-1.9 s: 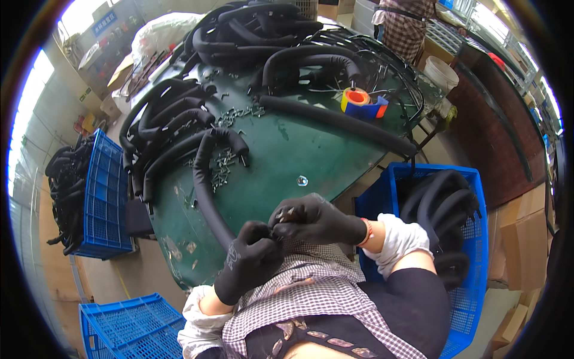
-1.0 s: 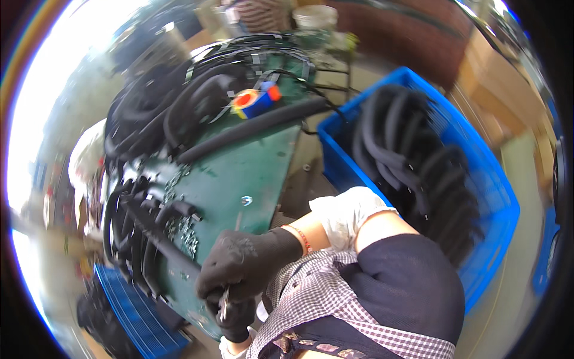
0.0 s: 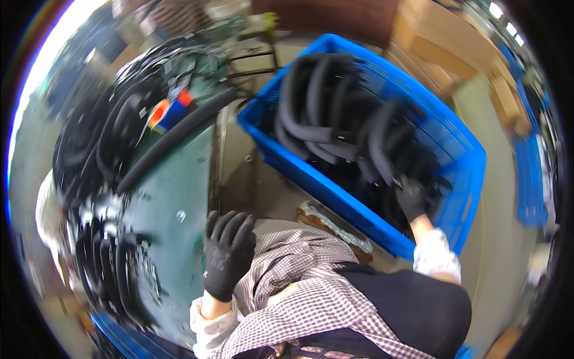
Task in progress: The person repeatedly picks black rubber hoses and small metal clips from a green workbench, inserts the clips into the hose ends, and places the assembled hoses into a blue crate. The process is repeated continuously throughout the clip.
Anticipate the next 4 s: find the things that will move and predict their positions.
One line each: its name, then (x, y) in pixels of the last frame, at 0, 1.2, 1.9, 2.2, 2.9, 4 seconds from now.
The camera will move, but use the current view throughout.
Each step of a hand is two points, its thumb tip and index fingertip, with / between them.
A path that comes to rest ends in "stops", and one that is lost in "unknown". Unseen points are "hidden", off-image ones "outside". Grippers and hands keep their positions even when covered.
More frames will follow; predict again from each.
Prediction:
black curved foam-covered hose: (121, 274) (113, 269) outside outside (259, 356) (265, 357)
thin flat metal tool: (398, 183) (180, 241) (164, 286) (156, 293) hidden (237, 337)
left hand: (250, 236)/(251, 220) (120, 275)/(110, 269) outside outside (269, 344)/(251, 348) (265, 336)/(252, 343)
right hand: (397, 185)/(400, 175) (178, 245)/(175, 241) (163, 287)/(160, 285) (161, 293)/(159, 292) (256, 346)/(236, 350) (250, 347)/(245, 336)

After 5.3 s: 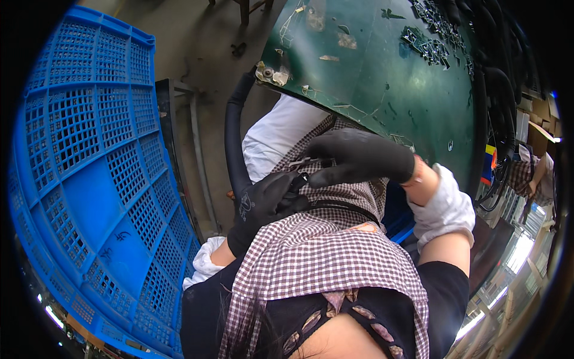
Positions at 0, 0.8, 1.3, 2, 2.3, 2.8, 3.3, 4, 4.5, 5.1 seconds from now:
black curved foam-covered hose: (236, 166) (234, 167) (184, 225) (257, 146) (241, 123) (235, 144) (229, 160) (233, 162) (236, 164) (235, 169)
thin flat metal tool: (307, 162) (392, 136) (308, 109) (290, 149) (407, 41) (369, 122) (310, 176) (316, 177) (343, 160) (325, 165)
small metal spring clip: (304, 179) (284, 190) hidden hidden hidden hidden hidden hidden hidden hidden
small metal spring clip: hidden hidden hidden hidden hidden hidden (294, 179) (307, 185) (313, 163) (305, 182)
left hand: (307, 205)/(294, 173) (291, 201)/(282, 173) outside/(117, 356) (284, 194)/(276, 145) (273, 178)/(259, 142) (276, 174)/(286, 155) (290, 186)/(288, 164) (297, 195)/(295, 173) (299, 199)/(284, 165) (293, 206)/(287, 182)
right hand: (315, 177)/(314, 165) (358, 160)/(346, 146) (295, 126)/(286, 87) (286, 171)/(294, 155) (410, 52)/(410, 43) (369, 123)/(360, 101) (291, 202)/(300, 176) (297, 199)/(298, 177) (315, 186)/(313, 165) (311, 197)/(303, 179)

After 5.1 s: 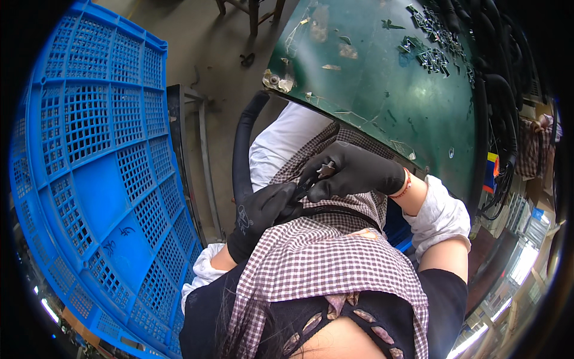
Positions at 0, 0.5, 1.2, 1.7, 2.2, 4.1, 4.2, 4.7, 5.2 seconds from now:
black curved foam-covered hose: (241, 171) (244, 173) (243, 169) (243, 174) (168, 37) (436, 258) (436, 260) hidden hidden
thin flat metal tool: (326, 168) (306, 173) (367, 163) (366, 161) (373, 136) hidden hidden (448, 104) (441, 92)
left hand: (296, 208)/(290, 183) (298, 212)/(292, 190) (302, 209)/(292, 184) (297, 212)/(298, 190) (142, 170)/(130, 135) (388, 100)/(389, 86) (386, 86)/(389, 73) outside (401, 21)/(410, 16)
right hand: (312, 198)/(306, 181) (308, 199)/(304, 193) (346, 187)/(339, 181) (330, 195)/(327, 187) (325, 141)/(325, 122) (445, 259)/(451, 257) (451, 246)/(458, 243) (439, 81)/(440, 80) (444, 98)/(445, 94)

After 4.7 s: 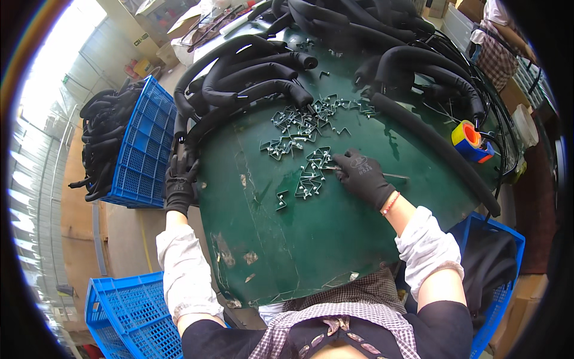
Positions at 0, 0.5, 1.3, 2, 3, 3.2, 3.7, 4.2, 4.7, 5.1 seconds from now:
black curved foam-covered hose: (235, 104) (222, 160) outside outside (241, 355) (242, 354) (249, 351) (252, 348) stops
thin flat metal tool: (368, 173) (355, 169) (355, 269) (289, 323) (297, 332) (299, 319) (295, 330) (300, 335) (304, 335) (298, 331)
small metal spring clip: hidden hidden (331, 287) (282, 339) (289, 330) (290, 329) (288, 340) (295, 341) (302, 341) (306, 341)
left hand: (190, 174)/(195, 164) (243, 218)/(242, 208) outside/(124, 349) (289, 342)/(280, 334) (305, 349)/(290, 336) (305, 349)/(283, 331) (310, 349)/(303, 336) (315, 351)/(311, 339) (322, 354)/(318, 342) (315, 350)/(311, 342)
right hand: (342, 169)/(342, 164) (361, 171)/(360, 166) (336, 278)/(325, 264) (281, 336)/(267, 326) (289, 348)/(293, 337) (293, 340)/(292, 331) (296, 349)/(287, 336) (304, 347)/(301, 338) (312, 354)/(310, 344) (306, 352)/(301, 333)

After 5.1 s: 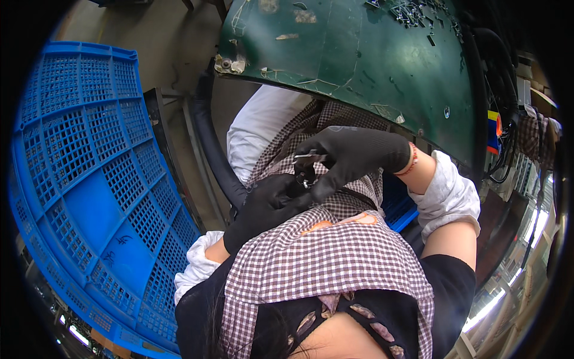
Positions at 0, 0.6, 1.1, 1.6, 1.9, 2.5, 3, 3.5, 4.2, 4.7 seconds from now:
black curved foam-covered hose: (216, 162) (217, 164) (218, 164) (219, 163) (219, 163) (164, 229) (199, 203) (223, 129) (222, 119) (224, 123)
thin flat metal tool: (310, 157) (378, 136) (369, 138) (371, 149) (375, 132) (264, 73) (296, 132) (265, 127) (402, 23) (402, 33)
left hand: (309, 204)/(301, 189) (310, 198)/(303, 181) (311, 205)/(307, 191) (315, 205)/(314, 189) (306, 195)/(302, 182) (137, 336)/(125, 315) (103, 185)/(81, 174) (273, 190)/(265, 136) (274, 183)/(258, 142) (279, 172)/(258, 118)
right hand: (315, 199)/(305, 166) (346, 172)/(342, 163) (343, 172)/(339, 166) (334, 186)/(326, 178) (348, 159)/(340, 150) (260, 97)/(256, 49) (293, 141)/(297, 128) (268, 140)/(269, 118) (399, 25)/(403, 19) (399, 30)/(402, 25)

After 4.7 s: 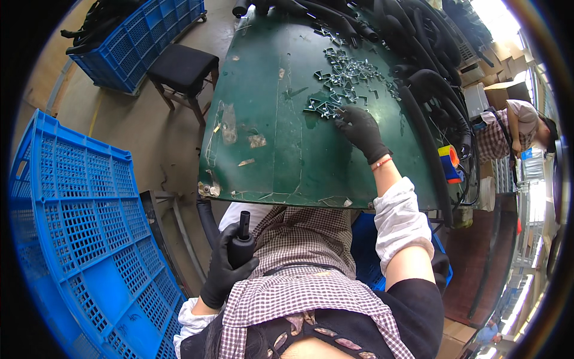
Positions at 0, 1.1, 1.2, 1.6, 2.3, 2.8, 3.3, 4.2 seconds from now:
black curved foam-covered hose: (211, 232) (203, 244) (202, 246) (203, 253) (207, 249) (213, 255) (217, 255) (217, 256)
thin flat metal tool: (341, 120) (276, 232) (268, 236) (267, 240) (289, 228) (286, 240) (275, 249) (315, 231)
left hand: (257, 264)/(234, 226) (258, 260)/(244, 242) (261, 258)/(247, 243) (260, 256)/(250, 242) (272, 272)/(250, 247) (277, 278)/(265, 256) (279, 288)/(270, 268) (280, 288)/(275, 268)
right hand: (338, 120)/(340, 113) (261, 246)/(266, 245) (255, 253)/(261, 252) (254, 253)/(263, 238) (272, 258)/(269, 245) (280, 270)/(272, 255) (281, 276)/(278, 271) (292, 266)/(292, 261)

